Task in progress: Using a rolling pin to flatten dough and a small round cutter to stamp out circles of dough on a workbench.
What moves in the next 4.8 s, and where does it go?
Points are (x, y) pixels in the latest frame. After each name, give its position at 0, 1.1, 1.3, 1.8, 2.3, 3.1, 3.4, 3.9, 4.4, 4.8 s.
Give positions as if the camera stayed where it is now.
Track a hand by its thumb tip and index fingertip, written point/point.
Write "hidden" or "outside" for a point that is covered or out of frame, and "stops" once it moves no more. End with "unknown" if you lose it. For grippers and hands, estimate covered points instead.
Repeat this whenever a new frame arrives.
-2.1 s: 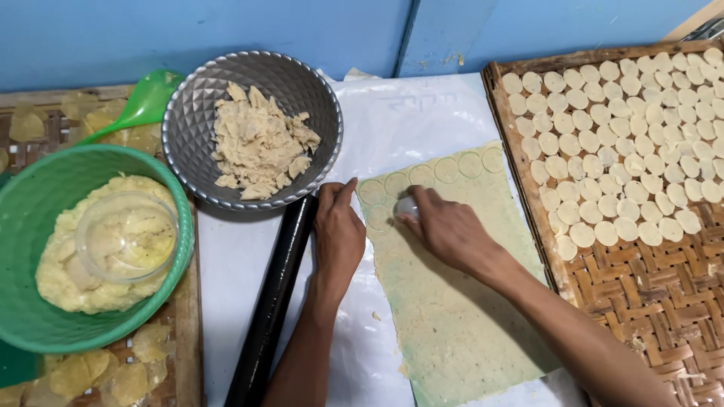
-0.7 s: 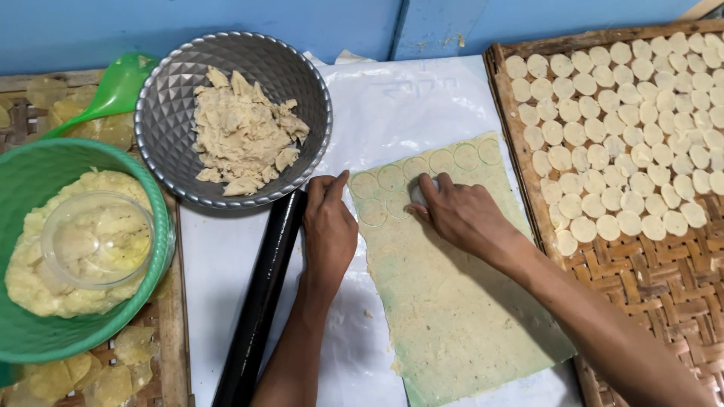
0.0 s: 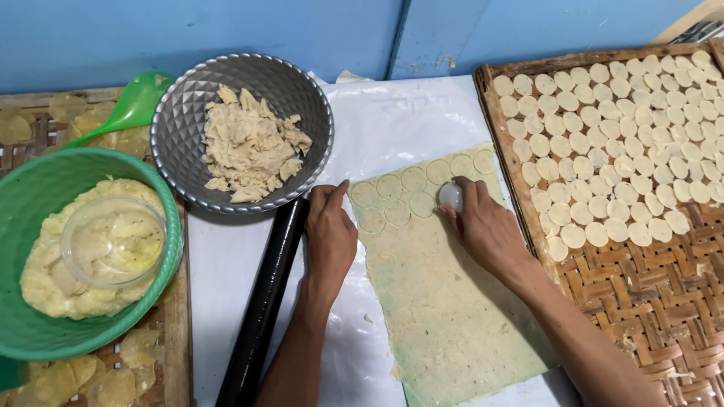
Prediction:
small translucent round cutter: (450, 197) (447, 197) (443, 195) (419, 205) (417, 202) (475, 188) (471, 187) (467, 187) (468, 189) (516, 190)
right hand: (445, 204)/(457, 183) (431, 197)/(446, 186) (435, 198)/(449, 183) (415, 211)/(425, 191) (413, 208)/(426, 193) (476, 193)/(483, 173) (469, 193)/(475, 173) (459, 186)/(473, 183) (462, 193)/(476, 186) (505, 198)/(526, 186)

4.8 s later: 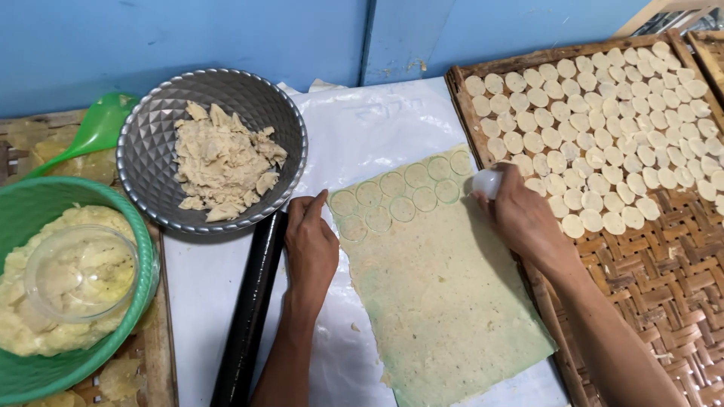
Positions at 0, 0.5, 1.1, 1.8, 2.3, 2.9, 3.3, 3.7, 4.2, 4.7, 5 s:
small translucent round cutter: (486, 184) (470, 180) (468, 184) (355, 253) (350, 253) (355, 252) (384, 244) (378, 243) (380, 239) (380, 238) (392, 236)
right hand: (477, 192)/(496, 180) (460, 184)/(483, 185) (460, 188)/(482, 183) (355, 262)/(361, 235) (350, 260)/(358, 240) (349, 261)/(356, 237) (383, 254)/(389, 228) (369, 247)/(385, 229) (371, 249)/(383, 227) (367, 249)/(382, 227) (385, 242)/(397, 222)

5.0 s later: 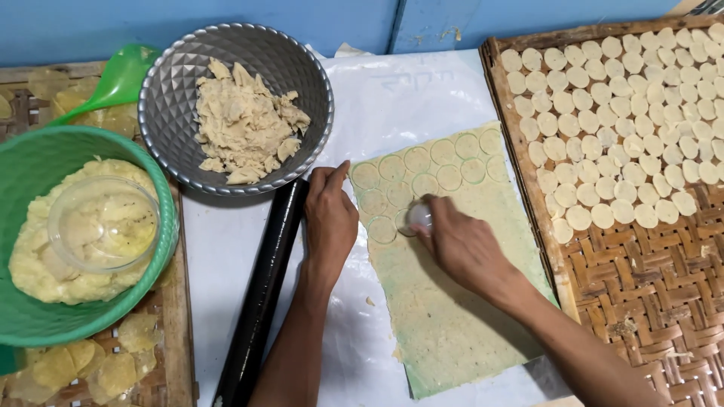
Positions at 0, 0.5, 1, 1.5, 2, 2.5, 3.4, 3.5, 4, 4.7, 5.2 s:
small translucent round cutter: (420, 217) (432, 213) (429, 211) (430, 213) (458, 206) (454, 205) (488, 223) stops
left hand: (338, 193)/(349, 164) (338, 193)/(351, 164) (339, 191)/(350, 163) (340, 191)/(351, 164) (339, 192)/(352, 165) (340, 193)/(353, 165) (356, 183)/(356, 173) (359, 183)/(355, 176) (347, 191)/(348, 188) (346, 185)/(348, 177) (276, 171)/(283, 165)
right hand: (413, 223)/(425, 204) (426, 219)/(436, 202) (422, 217)/(435, 200) (423, 219)/(434, 207) (454, 212)/(463, 191) (450, 210)/(459, 195) (483, 227)/(494, 217) (481, 229)/(493, 219) stops

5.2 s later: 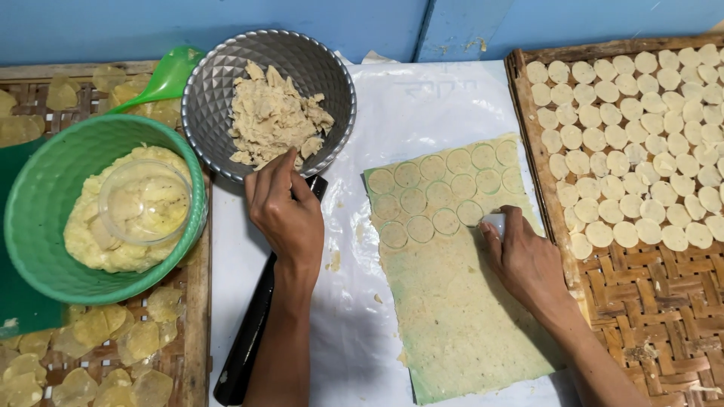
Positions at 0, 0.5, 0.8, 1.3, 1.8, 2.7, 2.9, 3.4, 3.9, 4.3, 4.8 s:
small translucent round cutter: (493, 225) (491, 228) (489, 227) (508, 223) (474, 192) (461, 185) (460, 186) (500, 188) (490, 178) (490, 184) (505, 148)
green mat with flattened dough sheet: (462, 262) (462, 262) (462, 262) (458, 260) (433, 246) (435, 246) (435, 247) (436, 246) (438, 242) (437, 242) (449, 244)
left hand: (291, 159)/(298, 153) (272, 157)/(276, 146) (316, 172)/(317, 193) (363, 172)/(365, 174) (331, 156)/(339, 155) (335, 158)/(341, 162) (336, 158)/(342, 161) (336, 161)/(340, 156) (338, 159)/(342, 155) (338, 160)/(342, 156) (348, 174)/(354, 157)
right hand: (486, 227)/(504, 220) (485, 229)/(503, 222) (481, 229)/(500, 220) (499, 223)/(520, 217) (470, 200)/(481, 174) (455, 191)/(467, 182) (451, 191)/(463, 183) (497, 194)/(507, 174) (481, 182)/(501, 177) (485, 187)/(497, 178) (497, 127)/(496, 148)

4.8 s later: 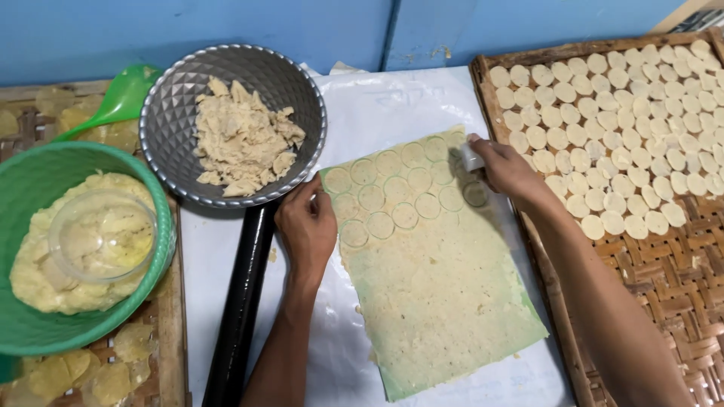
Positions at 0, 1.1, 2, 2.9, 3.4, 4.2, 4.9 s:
small translucent round cutter: (472, 157) (357, 253) (389, 243) (384, 245) (393, 242) (410, 232) (425, 230)
left hand: (320, 196)/(325, 178) (318, 206)/(324, 173) (317, 206)/(326, 169) stops
right hand: (463, 139)/(463, 157) (348, 262)/(371, 242) (380, 255)/(394, 229) (378, 254)/(390, 232) (383, 249)/(400, 234) (397, 240)/(419, 223) (417, 238)/(431, 219)

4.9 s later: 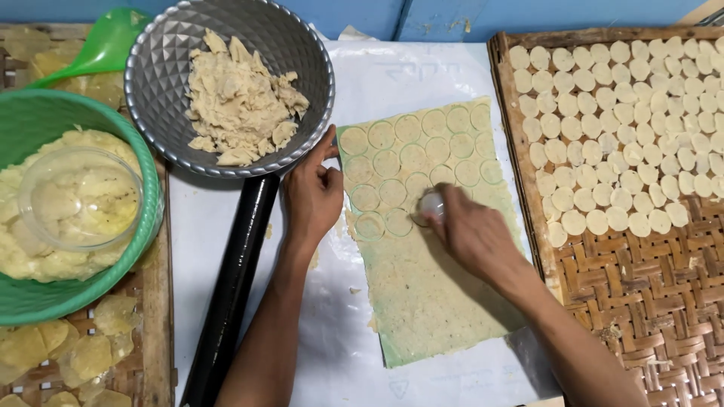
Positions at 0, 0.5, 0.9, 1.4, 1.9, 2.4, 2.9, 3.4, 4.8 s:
small translucent round cutter: (432, 206) (448, 205) (445, 204) (461, 201) (471, 198) (472, 192) (502, 215) (487, 192) (499, 115)
green mat with flattened dough sheet: (436, 227) (436, 227) (436, 227) (436, 227) (436, 227) (436, 227) (438, 231) (420, 223) (422, 232)
left hand: (332, 174)/(335, 128) (332, 174)/(335, 127) (333, 174)/(336, 128) (331, 173)/(336, 126) (334, 174)/(339, 129) (335, 172)/(338, 129) (336, 152)/(345, 156) (310, 141)/(317, 168) (322, 155)/(322, 149)
right hand: (424, 213)/(438, 196) (441, 211)/(453, 191) (442, 209)/(453, 194) (454, 210)/(468, 194) (469, 202)/(479, 186) (461, 199)/(478, 194) (499, 214)/(510, 207) (484, 197)/(494, 178) (488, 105)/(492, 120)

